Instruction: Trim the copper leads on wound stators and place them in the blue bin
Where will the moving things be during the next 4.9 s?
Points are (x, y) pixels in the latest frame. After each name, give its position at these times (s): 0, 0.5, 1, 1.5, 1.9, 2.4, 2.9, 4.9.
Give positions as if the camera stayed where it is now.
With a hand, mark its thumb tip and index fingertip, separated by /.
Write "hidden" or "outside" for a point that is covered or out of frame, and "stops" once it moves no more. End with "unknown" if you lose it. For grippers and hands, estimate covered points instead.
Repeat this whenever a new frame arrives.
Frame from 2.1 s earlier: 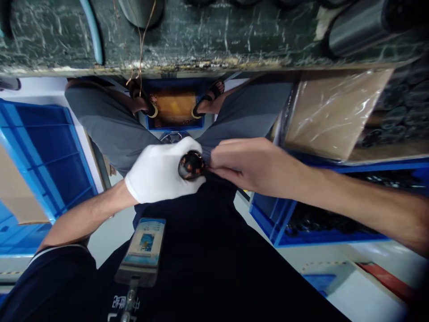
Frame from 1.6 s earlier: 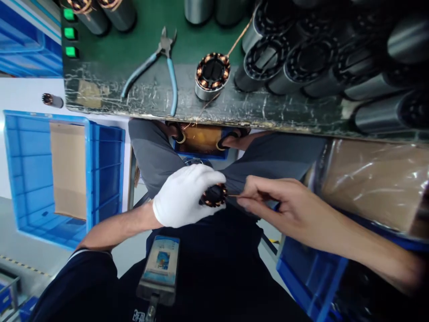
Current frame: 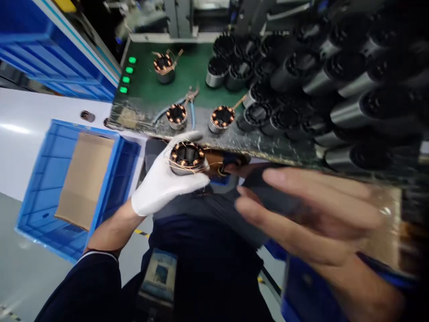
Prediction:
copper-wound stator: (187, 159) (198, 184) (219, 194) (213, 182) (194, 174) (213, 202) (204, 198) (230, 217)
left hand: (206, 169)/(197, 137) (231, 217)/(214, 179) (239, 206)/(226, 175) (224, 181)/(225, 178) (217, 177)/(209, 173) (232, 210)/(219, 177) (214, 211)/(217, 195) (236, 231)/(231, 220)
right hand: (238, 198)/(230, 193) (241, 218)/(235, 231) (234, 206)/(237, 223) (235, 209)/(244, 226) (224, 234)/(245, 250) (217, 187)/(223, 192) (226, 206)/(224, 202) (241, 217)/(247, 228)

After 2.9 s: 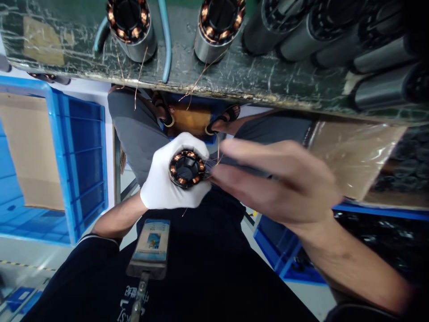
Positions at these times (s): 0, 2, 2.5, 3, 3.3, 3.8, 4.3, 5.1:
copper-wound stator: (188, 169) (221, 184) (220, 189) (116, 132) (43, 28) (43, 20) stops
copper-wound stator: outside outside outside outside outside outside (142, 169) (166, 155)
left hand: (202, 182)/(205, 164) (227, 197)/(221, 185) (225, 190)/(224, 180) (126, 145)/(129, 110) (74, 47)/outside (128, 147)/(107, 125) (163, 222)/(138, 113) (199, 177)/(185, 144)
right hand: (218, 174)/(215, 172) (238, 186)/(243, 196) (237, 201)/(261, 206) (255, 168)/(246, 166) (207, 176)/(202, 181) outside (148, 184)/(150, 180) (221, 196)/(215, 204)

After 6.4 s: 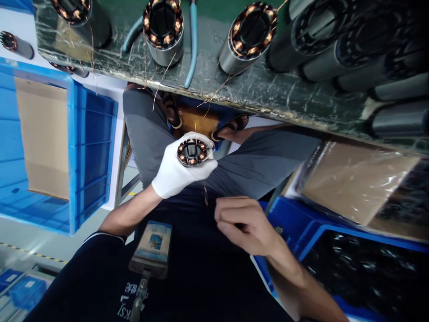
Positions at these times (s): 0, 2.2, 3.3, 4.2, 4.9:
copper-wound stator: (192, 153) (227, 171) (219, 189) (115, 142) (131, 146)
blue-handled cutting pliers: (193, 22) (193, 22) (193, 22) (184, 0) (206, 83)
left hand: (219, 164)/(211, 151) (211, 172)/(205, 183) (222, 197)/(229, 186) (140, 148)/(144, 125) (166, 150)/(138, 121)
right hand: (215, 217)/(232, 233) (231, 187)/(252, 197) (243, 206)/(251, 200) (181, 27)/(197, 23) unknown

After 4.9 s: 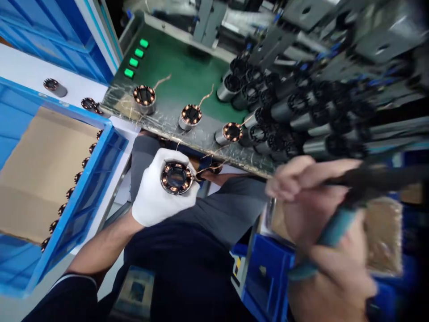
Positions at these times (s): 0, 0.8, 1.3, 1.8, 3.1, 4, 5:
copper-wound stator: (176, 178) (212, 200) (186, 186) (211, 203) (211, 208) (213, 218) (110, 212)
blue-handled cutting pliers: (212, 149) (226, 211) (198, 185) (225, 195) (224, 220) (224, 221) (199, 199)
left hand: (194, 184)/(186, 164) (222, 209)/(221, 188) (191, 190)/(189, 181) (196, 216)/(197, 196) (213, 220)/(213, 210) (215, 227)/(215, 220) (133, 217)/(121, 192)

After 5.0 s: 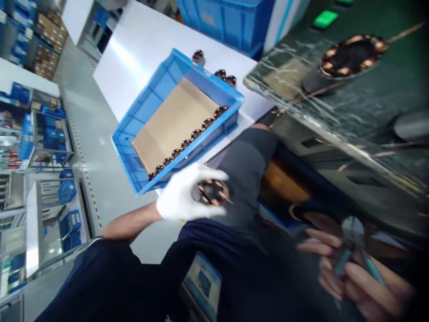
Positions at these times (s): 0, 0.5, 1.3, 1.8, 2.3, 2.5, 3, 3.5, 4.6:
copper-wound stator: (345, 63) (345, 63) (345, 63) (339, 66) (373, 268) (376, 277) (309, 231) (362, 290) (347, 288)
copper-wound stator: (210, 192) (149, 155) (148, 163) (148, 170) stops
blue-handled cutting pliers: (310, 252) (291, 229) (280, 227) (318, 270) (413, 317) outside (361, 253) outside outside
left hand: (225, 211)/(224, 178) (147, 159)/(156, 159) (164, 166)/(169, 147) (367, 90)/(379, 45) (404, 304)/outside (407, 321)/outside (336, 254)/(365, 235) (339, 304)/(342, 269) (354, 312)/(360, 290)

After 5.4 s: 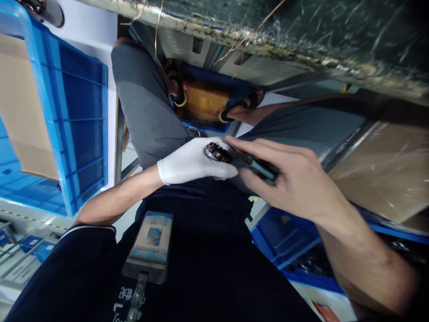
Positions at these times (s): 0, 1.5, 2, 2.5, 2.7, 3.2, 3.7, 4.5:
copper-wound stator: outside outside outside (166, 105) (176, 134) (183, 149) (199, 159) (210, 157)
copper-wound stator: (218, 154) (64, 178) (57, 177) stops
blue-handled cutting pliers: (249, 161) hidden (196, 153) (231, 155) (232, 153) (233, 155) (216, 127) (252, 178)
left hand: (238, 174)/(231, 166) (54, 189)/(68, 170) unknown

